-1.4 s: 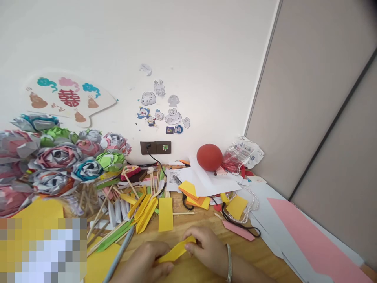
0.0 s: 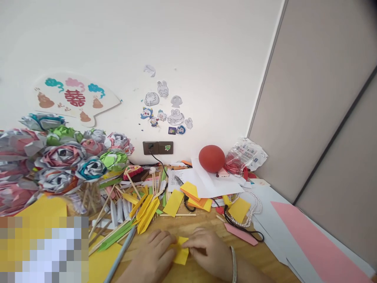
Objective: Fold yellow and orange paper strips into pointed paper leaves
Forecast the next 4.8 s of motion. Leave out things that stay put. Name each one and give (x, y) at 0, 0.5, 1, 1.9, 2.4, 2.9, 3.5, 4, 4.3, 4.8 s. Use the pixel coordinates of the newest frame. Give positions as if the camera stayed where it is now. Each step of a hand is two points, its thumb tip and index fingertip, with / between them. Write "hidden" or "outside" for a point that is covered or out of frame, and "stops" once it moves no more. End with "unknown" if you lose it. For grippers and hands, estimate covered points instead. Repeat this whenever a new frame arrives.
yellow paper strip folded into a leaf: (181, 250) (181, 249) (182, 249) (180, 251) (182, 250) (182, 248) (183, 248) (182, 248) (178, 250) (181, 261)
left hand: (175, 250)/(177, 257) (180, 261)/(180, 271) (178, 273)/(177, 282) (174, 275)/(174, 277) (175, 266)/(176, 272) (182, 263)/(177, 266) (179, 263)/(178, 258) (179, 264)/(178, 253) (168, 238)/(169, 233) (170, 260)/(187, 239)
right hand: (189, 249)/(178, 253) (187, 251)/(182, 257) (185, 269)/(189, 263) (183, 270)/(185, 261) (188, 263)/(187, 263) (190, 258)/(188, 260) outside (198, 282)/(183, 277) outside (189, 269)/(193, 264)

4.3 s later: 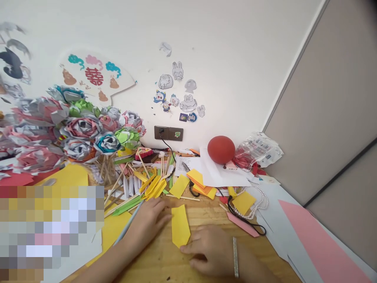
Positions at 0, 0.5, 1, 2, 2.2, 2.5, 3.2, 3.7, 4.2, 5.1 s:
yellow paper strip folded into a leaf: (180, 226) (182, 236) (177, 226) (185, 231) (185, 229) (184, 229) (187, 226) (187, 228) (187, 228) (184, 228)
left hand: (172, 215)/(173, 211) (172, 234)/(189, 219) (175, 219)/(176, 214) (181, 245)/(180, 249) (178, 241)/(178, 244) (178, 239)/(180, 244) (183, 240)/(180, 240) (183, 240)/(180, 240) (183, 241)/(180, 241) (173, 217)/(183, 214)
right hand: (191, 264)/(179, 254) (188, 244)/(193, 241) (179, 243)/(178, 246) (188, 246)/(190, 244) (189, 242)/(190, 241) (189, 239)/(190, 241) (191, 254)/(193, 258) (193, 262)/(194, 265) (199, 246)/(190, 250) (190, 257)/(188, 258)

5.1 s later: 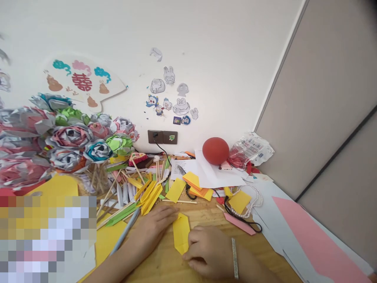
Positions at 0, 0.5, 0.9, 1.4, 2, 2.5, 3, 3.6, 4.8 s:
yellow paper strip folded into a leaf: (181, 233) (181, 230) (181, 226) (181, 223) (182, 223) (182, 223) (183, 224) (187, 238) (180, 228)
left hand: (170, 222)/(180, 218) (168, 227)/(177, 227) (172, 225)/(168, 236) (170, 225)/(167, 234) (170, 222)/(169, 230) (169, 225)/(167, 227) (170, 225)/(166, 227) (183, 264)/(189, 238) (167, 230)/(166, 238)
right hand: (189, 262)/(187, 264) (188, 249)/(192, 243) (194, 232)/(197, 234) (194, 228)/(194, 230) (193, 225)/(194, 229) (190, 232)/(181, 233) (201, 229)/(194, 227) (196, 229)/(183, 227) (190, 230)/(191, 232)

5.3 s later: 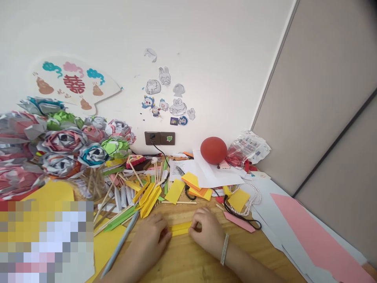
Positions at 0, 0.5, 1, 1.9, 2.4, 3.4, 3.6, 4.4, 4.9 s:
yellow paper strip folded into a leaf: (181, 229) (179, 228) (180, 229) (180, 226) (180, 224) (184, 222) (186, 221) (177, 232) (140, 191)
left hand: (168, 229)/(166, 237) (165, 231)/(164, 232) (166, 232)/(163, 232) (170, 235)/(176, 228) (172, 227)/(171, 236) (181, 256)/(184, 223) (179, 256)/(184, 223) unknown
right hand: (193, 229)/(195, 232) (175, 237)/(185, 232) (200, 229)/(190, 234) (186, 227)/(183, 226) (187, 224)/(189, 227) (191, 231)/(186, 219) (197, 224)/(192, 216) (187, 229)/(186, 229) (194, 226)/(185, 216)

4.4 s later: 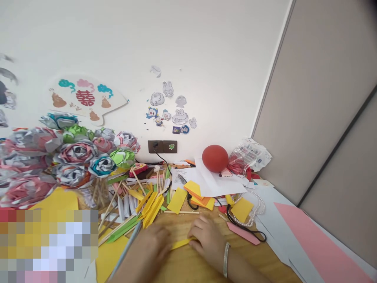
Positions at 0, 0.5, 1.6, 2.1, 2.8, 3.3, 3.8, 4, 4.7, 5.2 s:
yellow paper strip folded into a leaf: (180, 244) (144, 200) hidden hidden hidden hidden hidden hidden hidden hidden
yellow rectangular paper strip: (177, 200) (177, 200) (182, 212) (186, 242) (186, 241) stops
right hand: (190, 240)/(189, 240) (198, 237)/(188, 226) (200, 217)/(190, 207) (196, 240)/(194, 243) (191, 246)/(191, 247) (194, 243)/(187, 236) (194, 241)/(190, 237) (195, 238)/(191, 236) (191, 245)/(186, 248) (202, 249)/(195, 246)

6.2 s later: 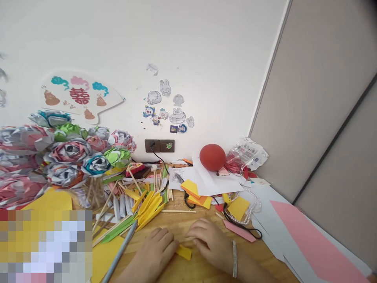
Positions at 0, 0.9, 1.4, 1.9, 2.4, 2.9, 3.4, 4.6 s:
yellow rectangular paper strip: (183, 251) (182, 246) (182, 243) (182, 242) (183, 239) (184, 242) (179, 242) (185, 230)
left hand: (174, 243)/(179, 247) (179, 265)/(181, 275) (179, 261)/(180, 266) (183, 259)/(182, 260) (182, 254)/(182, 257) (181, 254)/(183, 252) (169, 238)/(175, 226) (173, 243)/(177, 253)
right hand: (194, 241)/(183, 241) (187, 265)/(189, 265) (184, 266)/(187, 258) (185, 258)/(188, 254) (182, 274)/(188, 251) (185, 264)/(190, 244) (182, 277)/(186, 244) (184, 246)/(186, 246)

